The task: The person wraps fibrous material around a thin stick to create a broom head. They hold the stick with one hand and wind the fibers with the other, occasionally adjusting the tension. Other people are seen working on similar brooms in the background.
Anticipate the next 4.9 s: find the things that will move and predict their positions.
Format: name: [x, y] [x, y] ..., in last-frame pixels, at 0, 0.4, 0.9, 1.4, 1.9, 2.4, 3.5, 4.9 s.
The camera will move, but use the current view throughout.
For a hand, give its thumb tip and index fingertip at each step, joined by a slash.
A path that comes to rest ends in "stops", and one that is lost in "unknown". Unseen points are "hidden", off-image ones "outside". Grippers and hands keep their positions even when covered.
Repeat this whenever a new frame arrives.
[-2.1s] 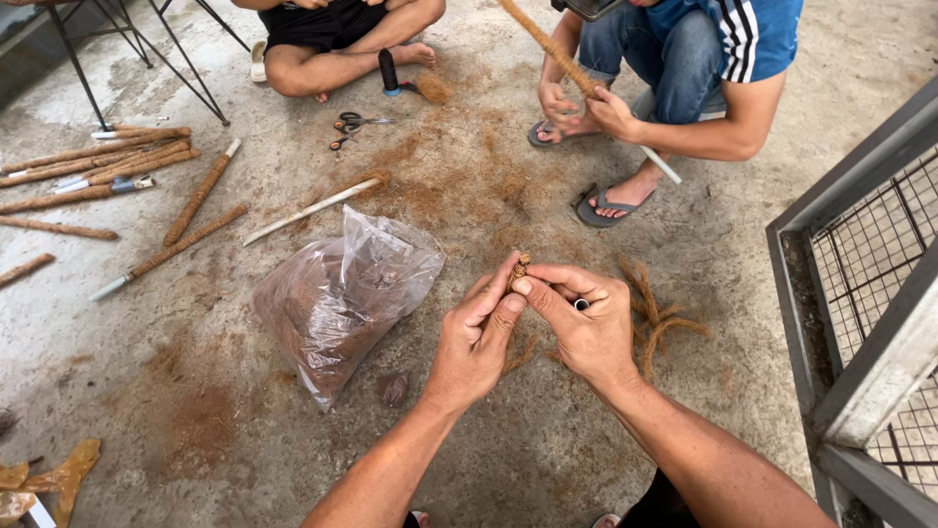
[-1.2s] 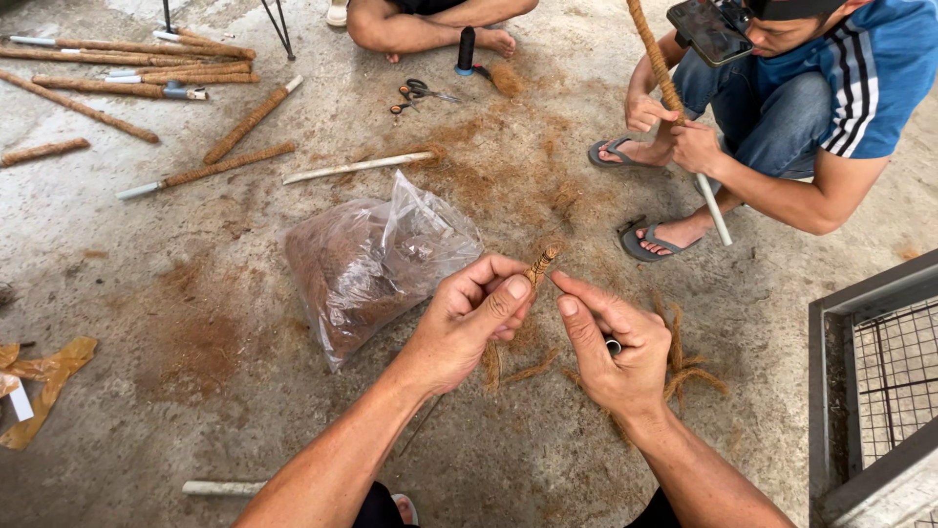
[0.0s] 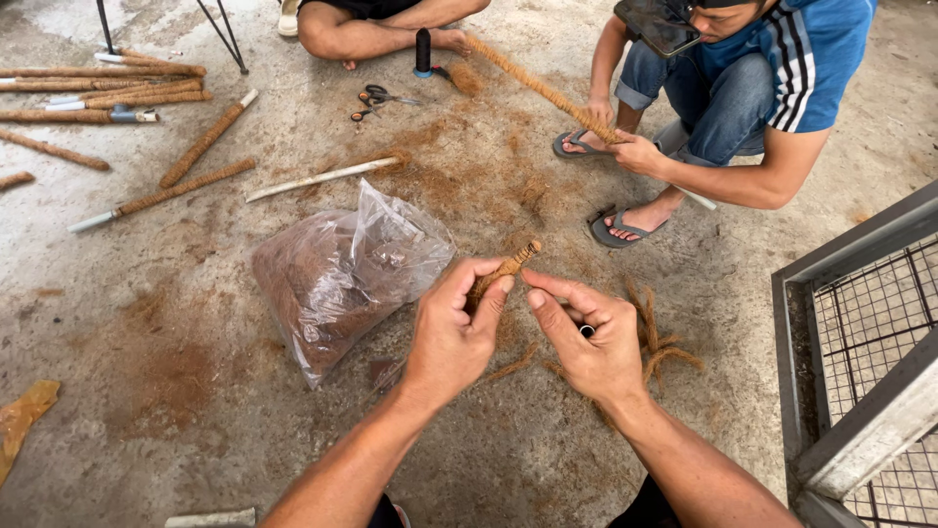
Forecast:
thin stick wrapped with brown fiber: [501, 273] [540, 288] [535, 296] [542, 326] [545, 319] [558, 340] [550, 314] [547, 350]
black thread spool on a white tube: [585, 331] [602, 323] [606, 323] [612, 345] [613, 336] [615, 333] [618, 336] [615, 352]
left hand: [507, 286]/[509, 272] [530, 305]/[532, 286] [510, 290]/[518, 269] [532, 337]/[547, 343] [538, 331]/[536, 335] [549, 355]/[543, 353] [548, 328]/[554, 331] [542, 346]/[547, 352]
right hand: [535, 302]/[529, 276] [545, 299]/[547, 289] [554, 300]/[555, 296] [559, 339]/[549, 315] [566, 321]/[557, 306] [569, 325]/[561, 306] [566, 321]/[560, 300] [569, 354]/[549, 339]

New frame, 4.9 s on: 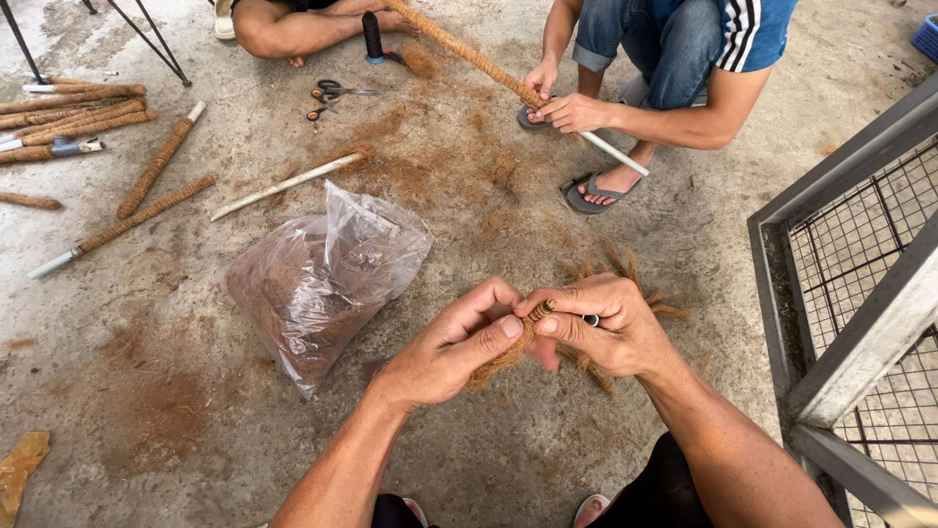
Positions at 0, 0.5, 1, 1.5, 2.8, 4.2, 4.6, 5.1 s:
thin stick wrapped with brown fiber: [523, 326] [524, 303] [519, 285] [515, 263] [528, 314] [495, 257] [481, 252] [471, 246]
black thread spool on a white tube: [591, 318] [585, 300] [584, 302] [564, 310] [601, 312] [565, 288] [529, 331] hidden
left hand: [517, 322]/[524, 327] [513, 312]/[517, 311] [515, 303]/[510, 298] [505, 277]/[496, 276] [513, 298]/[543, 305] [494, 275]/[499, 279] [479, 266]/[483, 269] [471, 259]/[466, 261]
right hand: [546, 326]/[524, 314] [549, 295]/[527, 280] [544, 289]/[532, 283] [522, 289]/[523, 265] [549, 310]/[535, 296] [546, 289]/[539, 288] [500, 331]/[529, 334] [490, 336]/[521, 345]

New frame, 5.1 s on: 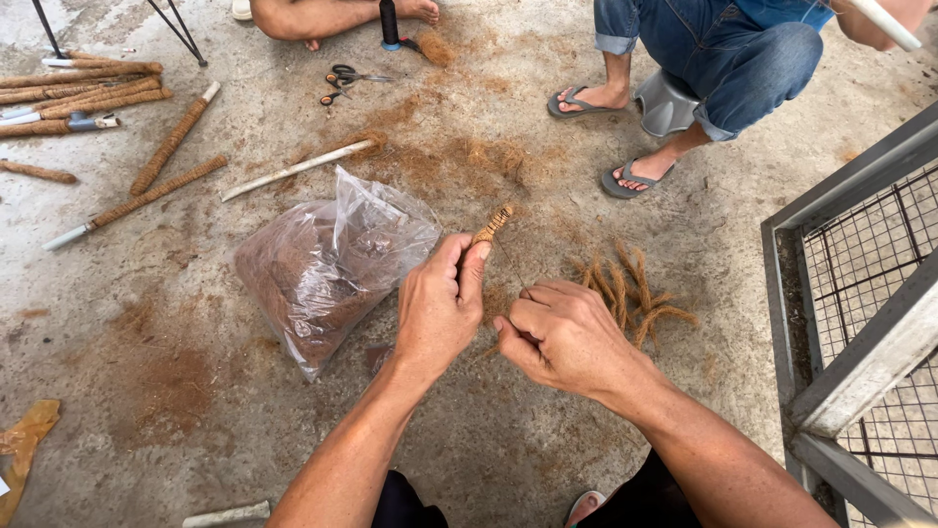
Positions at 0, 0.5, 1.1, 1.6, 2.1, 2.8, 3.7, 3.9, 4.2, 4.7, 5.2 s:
thin stick wrapped with brown fiber: [484, 236] [480, 238] [481, 238] [491, 251] [535, 277] [530, 299] [521, 268] [523, 277] [536, 279] [531, 275] [525, 280]
black thread spool on a white tube: hidden hidden hidden [592, 328] [610, 313] [596, 312] [616, 292] [604, 306] [608, 304] stops
left hand: [484, 249]/[478, 251] [482, 248]/[471, 239] [481, 251]/[464, 255] [479, 259]/[494, 253] [532, 289]/[531, 284] [504, 298]/[517, 277] [508, 284]/[509, 264] [510, 284]/[515, 267] [525, 292]/[527, 286] [529, 284]/[529, 270] [533, 295]/[527, 271]
right hand: [500, 327]/[531, 338] [496, 330]/[525, 331] [513, 337]/[533, 338] [545, 285]/[557, 257] [559, 289]/[571, 268] [541, 310]/[533, 285] [557, 276]/[565, 268] [544, 289]/[544, 271] [549, 296]/[541, 272] [545, 289]/[543, 276] [541, 289]/[540, 275]

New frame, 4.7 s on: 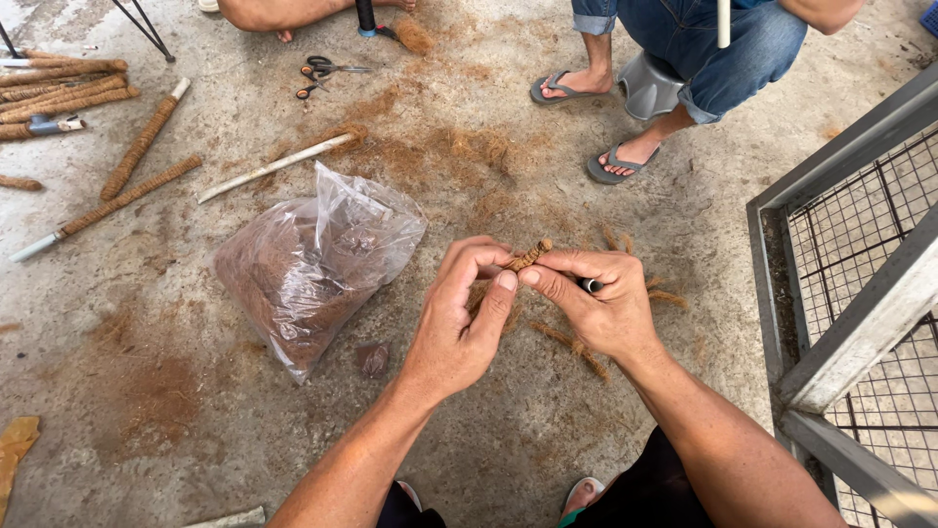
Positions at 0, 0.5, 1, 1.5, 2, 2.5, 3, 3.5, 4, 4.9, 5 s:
black thread spool on a white tube: [589, 285] [589, 287] [590, 294] [585, 299] [574, 293] [566, 292] [578, 294] [588, 291] [591, 293] [590, 305] [586, 306]
left hand: [514, 275]/[513, 261] [519, 286]/[512, 261] [499, 278]/[499, 262] [514, 306]/[506, 277] [498, 286]/[504, 266] [501, 273]/[500, 269] [509, 280]/[502, 269] [499, 278]/[500, 271] stops
right hand: [531, 279]/[529, 266] [527, 279]/[526, 265] [532, 273]/[529, 252] [525, 290]/[522, 270] [518, 281]/[519, 258] [514, 281]/[514, 256] [518, 279]/[521, 258] [535, 263]/[527, 245] [533, 273]/[534, 271] [533, 281]/[575, 306] [532, 284]/[573, 310]

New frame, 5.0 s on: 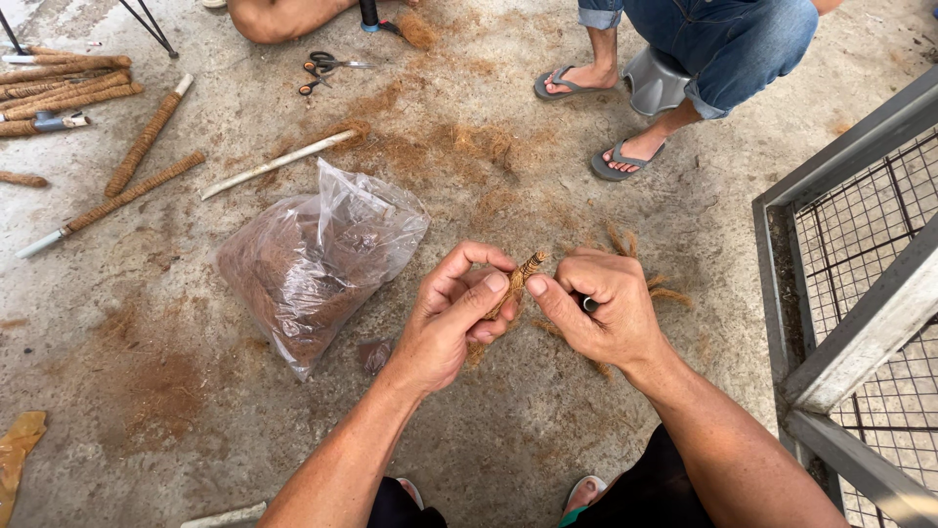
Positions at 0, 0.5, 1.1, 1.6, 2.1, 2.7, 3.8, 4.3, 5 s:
thin stick wrapped with brown fiber: [517, 279] [512, 270] [514, 273] [509, 273] [518, 272] [512, 268] [506, 322] [492, 260] [473, 275]
black thread spool on a white tube: [586, 304] [589, 301] [584, 302] [592, 299] [577, 298] [584, 296] hidden [577, 277] [572, 273]
left hand: [498, 278]/[509, 270] [503, 282]/[505, 270] [497, 279]/[501, 268] [496, 280]/[498, 275] [499, 280]/[506, 282] [502, 284]/[501, 272] [496, 337]/[498, 339] [485, 274]/[488, 268] [475, 287]/[475, 284]
right hand: [531, 282]/[573, 307] [531, 278]/[565, 305] [530, 277]/[573, 307] [534, 273]/[565, 302] [529, 285]/[516, 250] [532, 278]/[556, 302] [527, 319]/[529, 309] [532, 284]/[530, 274] [520, 365]/[531, 356]

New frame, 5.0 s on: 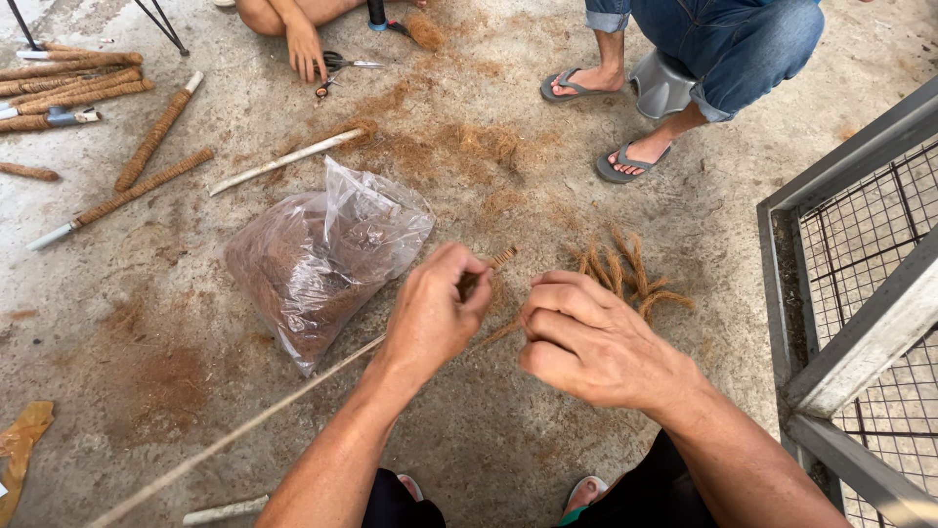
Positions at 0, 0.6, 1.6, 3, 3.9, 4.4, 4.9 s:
thin stick wrapped with brown fiber: [481, 273] [539, 321] [502, 320] [491, 309] [486, 257] [482, 305] [520, 300]
black thread spool on a white tube: [580, 273] [576, 269] hidden hidden [533, 315] [548, 294] [563, 273]
left hand: [483, 285]/[483, 282] [539, 336]/[533, 334] [519, 332]/[512, 331] [509, 318]/[498, 313] [485, 266]/[474, 267] [494, 316]/[490, 318] [508, 313]/[499, 312]
right hand: [528, 363]/[539, 354] [534, 275]/[582, 285] [518, 322]/[556, 333] [525, 324]/[544, 334] [494, 321]/[529, 323] [510, 321]/[528, 327] [533, 300]/[561, 289]

